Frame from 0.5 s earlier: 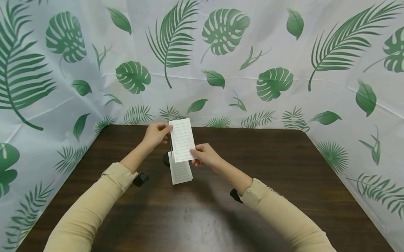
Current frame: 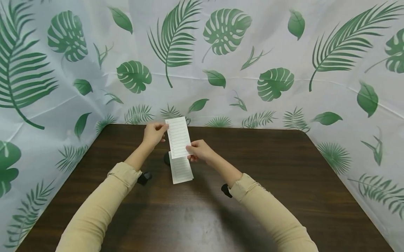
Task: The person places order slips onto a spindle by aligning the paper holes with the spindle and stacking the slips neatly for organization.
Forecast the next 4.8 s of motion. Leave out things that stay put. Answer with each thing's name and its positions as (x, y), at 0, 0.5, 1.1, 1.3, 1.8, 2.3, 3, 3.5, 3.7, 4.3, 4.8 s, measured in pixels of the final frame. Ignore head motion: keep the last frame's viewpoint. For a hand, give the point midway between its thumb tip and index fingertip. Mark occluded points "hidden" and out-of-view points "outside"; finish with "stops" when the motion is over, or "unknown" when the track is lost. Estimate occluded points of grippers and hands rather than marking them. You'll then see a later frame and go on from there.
white lined order slip: (179, 137) (178, 140) (179, 143) (180, 143) (179, 143) (178, 144) (178, 144) (177, 144) (178, 146) (178, 154) (178, 158)
left hand: (175, 126) (176, 132) (177, 133) (178, 134) (177, 133) (176, 133) (176, 133) (176, 132) (176, 134) (176, 143) (177, 146)
right hand: (193, 151) (193, 152) (193, 155) (194, 155) (193, 156) (193, 157) (191, 156) (191, 158) (191, 160) (192, 166) (193, 172)

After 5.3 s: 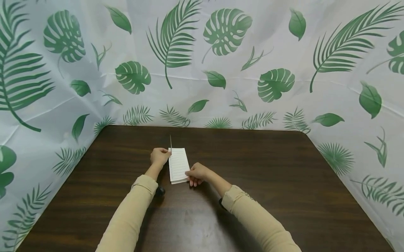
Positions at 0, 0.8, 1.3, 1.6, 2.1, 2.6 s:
right hand: (194, 177) (196, 178) (196, 175) (199, 170) stops

